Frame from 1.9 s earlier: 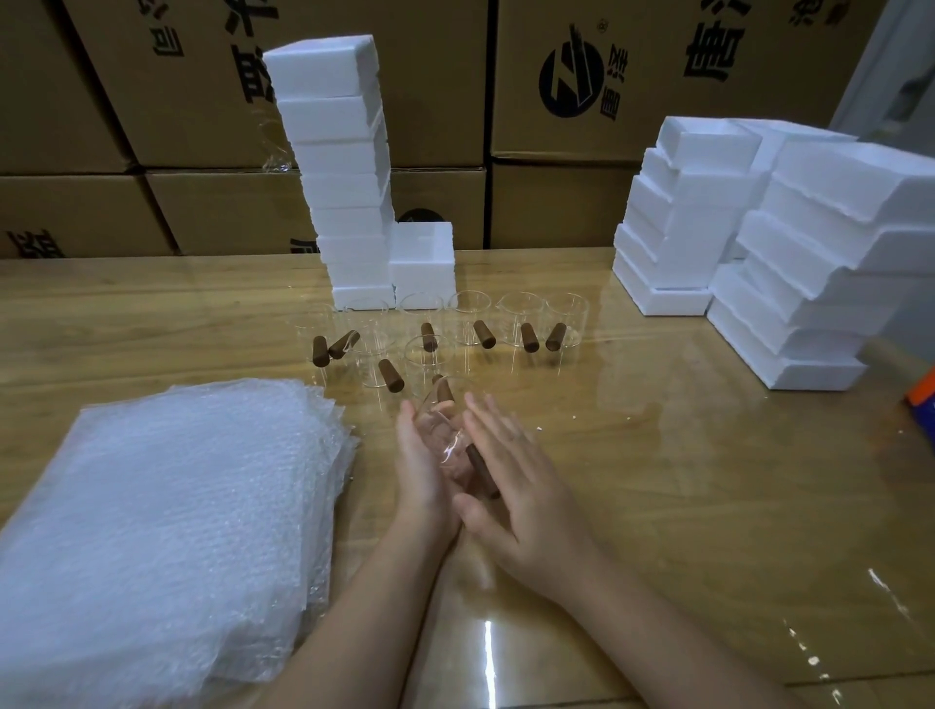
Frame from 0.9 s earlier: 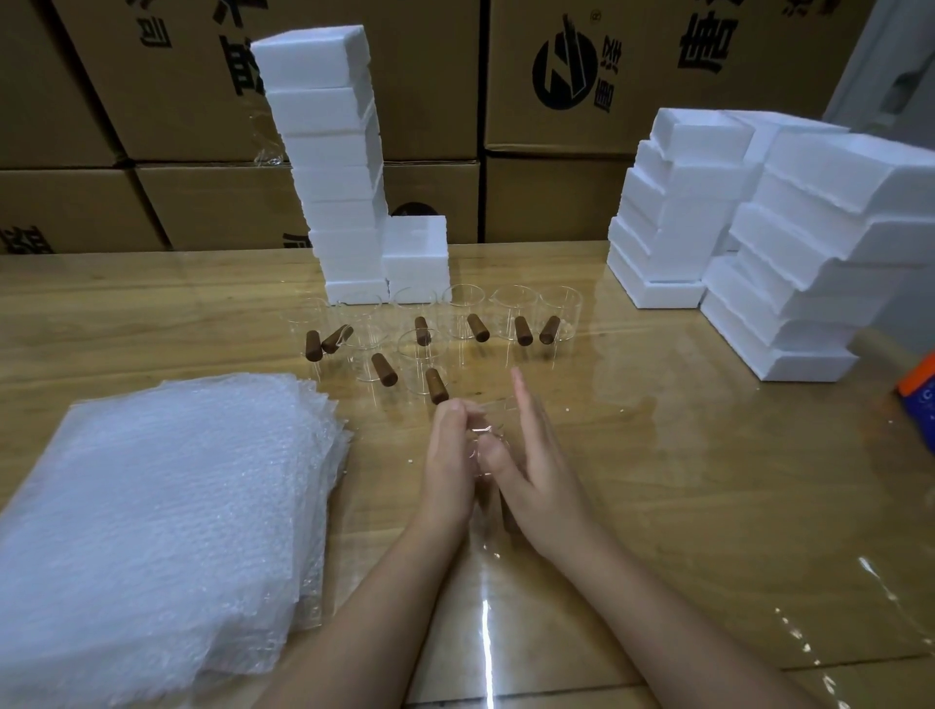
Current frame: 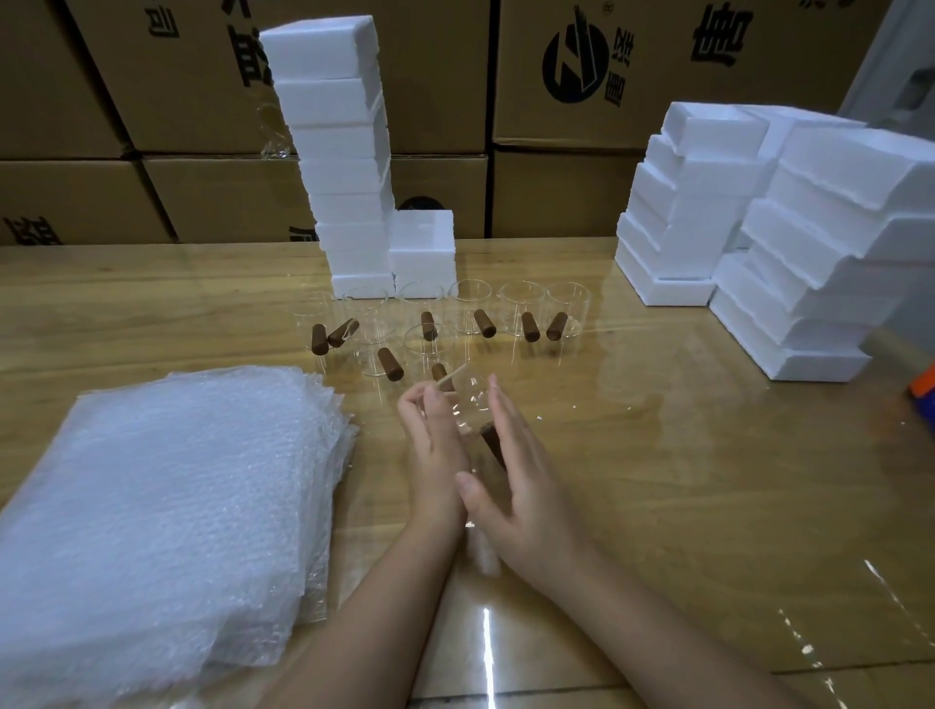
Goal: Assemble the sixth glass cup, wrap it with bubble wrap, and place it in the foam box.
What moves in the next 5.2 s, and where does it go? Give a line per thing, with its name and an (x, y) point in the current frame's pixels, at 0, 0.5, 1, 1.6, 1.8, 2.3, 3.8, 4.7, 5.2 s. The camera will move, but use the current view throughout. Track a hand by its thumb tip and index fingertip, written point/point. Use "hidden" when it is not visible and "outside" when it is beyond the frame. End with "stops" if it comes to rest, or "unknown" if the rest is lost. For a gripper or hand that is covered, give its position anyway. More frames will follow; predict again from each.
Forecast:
glass cup with wooden handle: (469, 406) (499, 430) (505, 443) (511, 447) (523, 452) (513, 443) (501, 426) (516, 401) (521, 398)
left hand: (434, 384)/(445, 389) (491, 400)/(494, 402) (512, 416)/(505, 405) (538, 435)/(509, 403) (552, 450)/(524, 399) (522, 420)/(524, 399) (528, 423)/(492, 377) (499, 416)/(465, 394) (522, 417)/(514, 400)
right hand: (460, 468)/(492, 383) (507, 420)/(504, 365) (527, 415)/(505, 397) (524, 407)/(491, 426) (524, 408)/(483, 436) (532, 413)/(508, 380) (532, 399)/(481, 389) (527, 411)/(538, 358) (538, 400)/(535, 360)

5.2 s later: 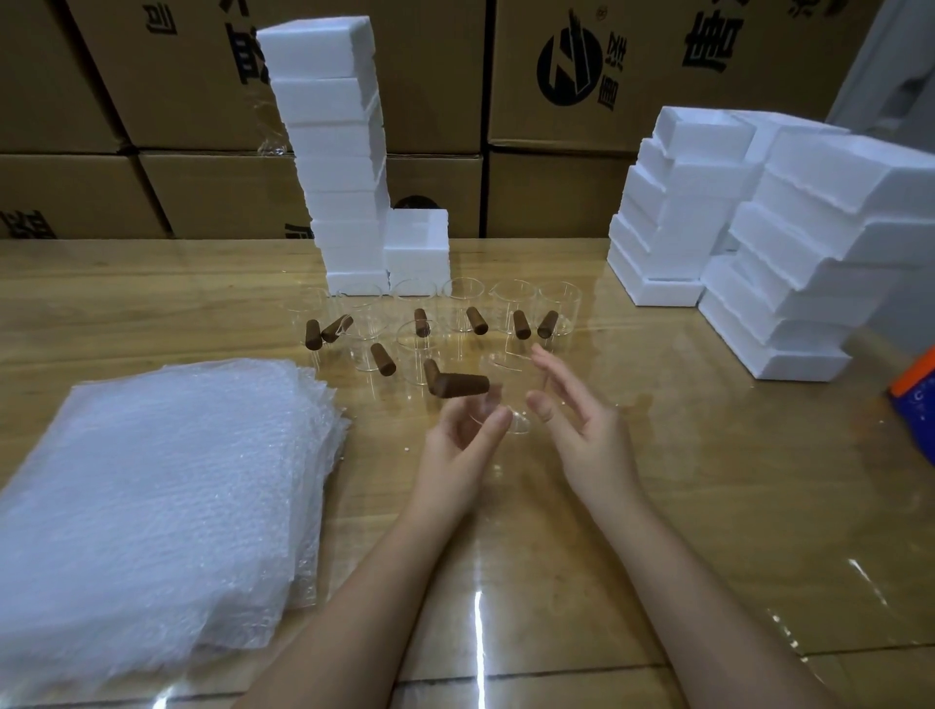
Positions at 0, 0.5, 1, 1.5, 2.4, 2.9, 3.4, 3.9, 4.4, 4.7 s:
glass cup with wooden handle: (510, 392) (502, 405) (486, 393) (495, 398) (468, 394) (496, 394) (489, 390) (503, 392) (500, 392) (496, 383)
left hand: (511, 410)/(503, 395) (501, 433)/(480, 367) (524, 420)/(468, 367) (526, 419)/(473, 348) (488, 416)/(439, 365) (530, 424)/(470, 363) (522, 415)/(461, 370) (467, 393)/(504, 387) (486, 403)/(483, 389) (462, 392)/(485, 384)
right hand: (525, 394)/(524, 356) (505, 416)/(503, 427) (532, 385)/(506, 379) (534, 396)/(511, 383) (506, 405)/(494, 402) (532, 385)/(532, 395) (523, 400)/(524, 388) (511, 400)/(482, 381) (522, 393)/(510, 379) (522, 399)/(510, 373)

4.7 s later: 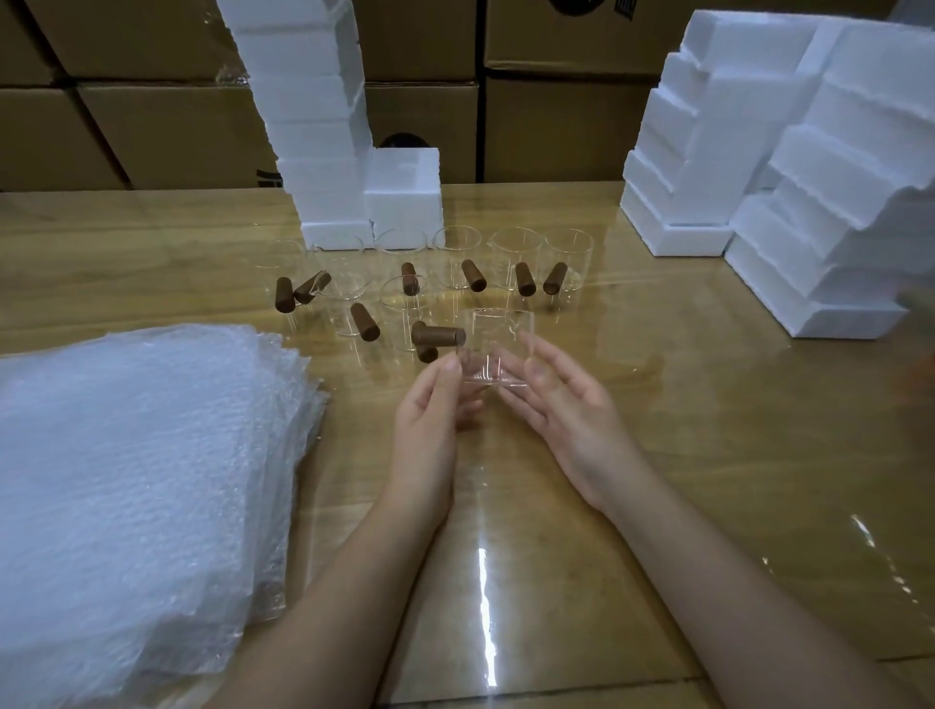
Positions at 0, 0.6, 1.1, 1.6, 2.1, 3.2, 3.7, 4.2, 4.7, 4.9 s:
glass cup with wooden handle: (497, 348) (470, 348) (499, 352) (488, 349) (477, 355) (484, 362) (477, 366) (483, 357) (501, 375) (506, 380)
left hand: (455, 360)/(483, 350) (490, 368)/(448, 324) (475, 356)/(486, 362) (460, 349)/(465, 342) (448, 347)/(451, 357) (442, 353)/(452, 330) (461, 375)/(448, 331) (462, 370)/(451, 329) (472, 381)/(477, 328) (478, 394)/(486, 331)
right hand: (528, 368)/(512, 337) (523, 372)/(521, 343) (575, 337)/(554, 342) (564, 340)/(546, 338) (547, 355)/(534, 338) (554, 349)/(547, 366) (547, 359)/(538, 354) (545, 364)/(542, 356) (541, 365)/(545, 387) (543, 377)/(564, 409)

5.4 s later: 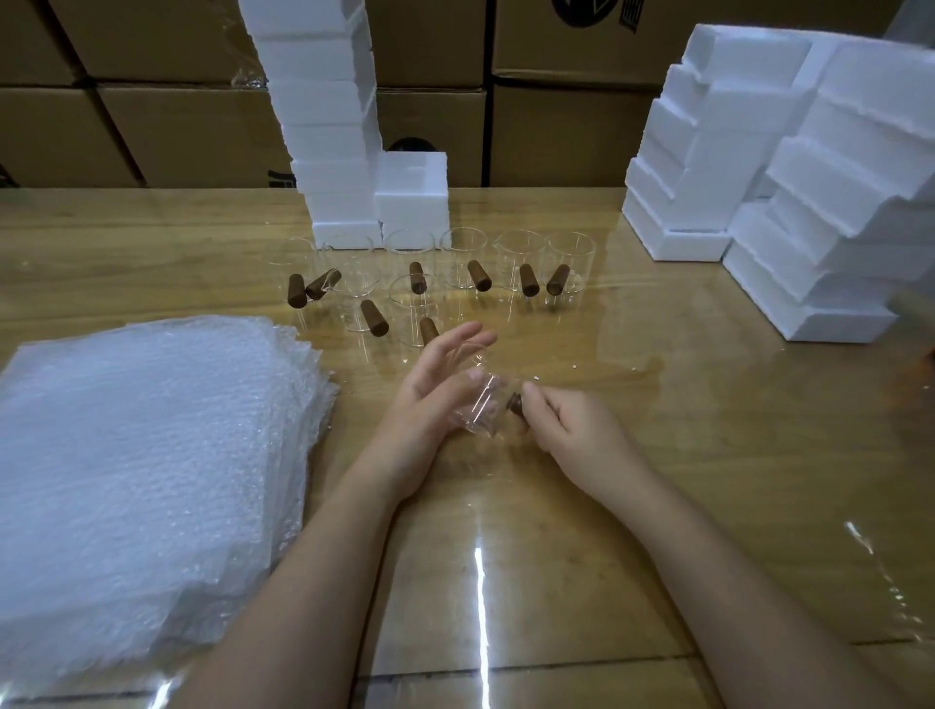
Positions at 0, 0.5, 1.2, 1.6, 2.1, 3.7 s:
glass cup with wooden handle: (482, 399) (477, 392) (534, 359) stops
bubble wrap pouch: (134, 475) (134, 475) (134, 475) (121, 473) (234, 327) (487, 242)
left hand: (484, 368)/(486, 323) (472, 354)/(467, 321) (268, 335)/(250, 307) (229, 379)/(221, 373) (246, 210)/(276, 186) (384, 222)/(365, 266)
right hand: (521, 385)/(523, 443) (513, 394)/(504, 389) (565, 365)/(560, 359) (563, 368)/(558, 364) (614, 293)/(592, 300) (560, 212)/(599, 256)

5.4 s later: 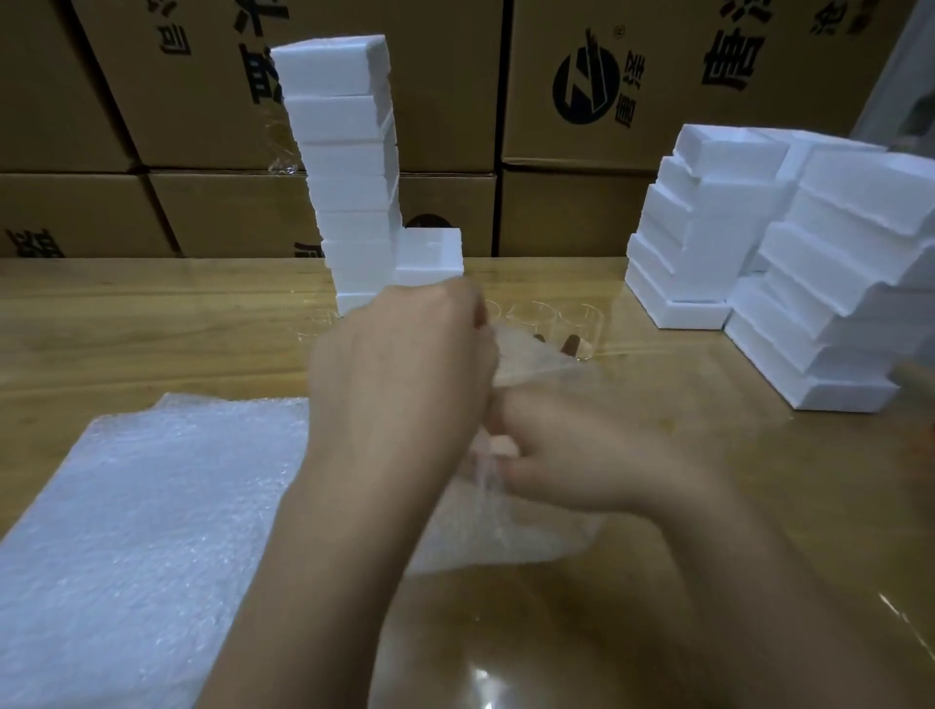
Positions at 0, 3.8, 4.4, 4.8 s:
bubble wrap pouch: (504, 460) hidden (562, 430) (513, 369)

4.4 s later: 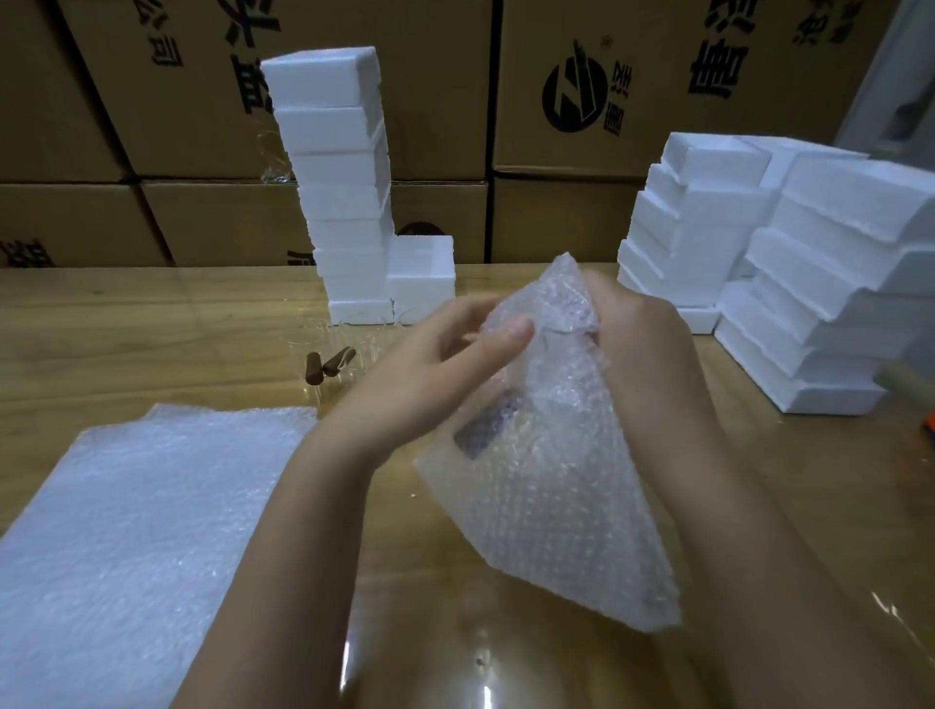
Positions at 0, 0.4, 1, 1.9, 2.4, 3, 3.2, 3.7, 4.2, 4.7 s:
bubble wrap pouch: (548, 439) (499, 379) (502, 366) (502, 340) (489, 327) (532, 332) (533, 329) (529, 306) (513, 314) (501, 316)
left hand: (553, 332)/(548, 310) (494, 334)/(505, 245) (458, 342)/(499, 260) (495, 317)/(510, 270) (469, 321)/(493, 274) (540, 418)/(528, 259) (538, 392)/(530, 261) (496, 342)/(452, 367) (485, 322)/(489, 317) (448, 322)/(458, 293)
right hand: (552, 325)/(562, 340) (538, 335)/(543, 312) (505, 339)/(516, 306) (486, 329)/(498, 251) (475, 333)/(479, 278) (581, 301)/(558, 287) (580, 300)/(557, 274) (557, 315)/(570, 258) (483, 330)/(544, 263) (469, 337)/(540, 244)

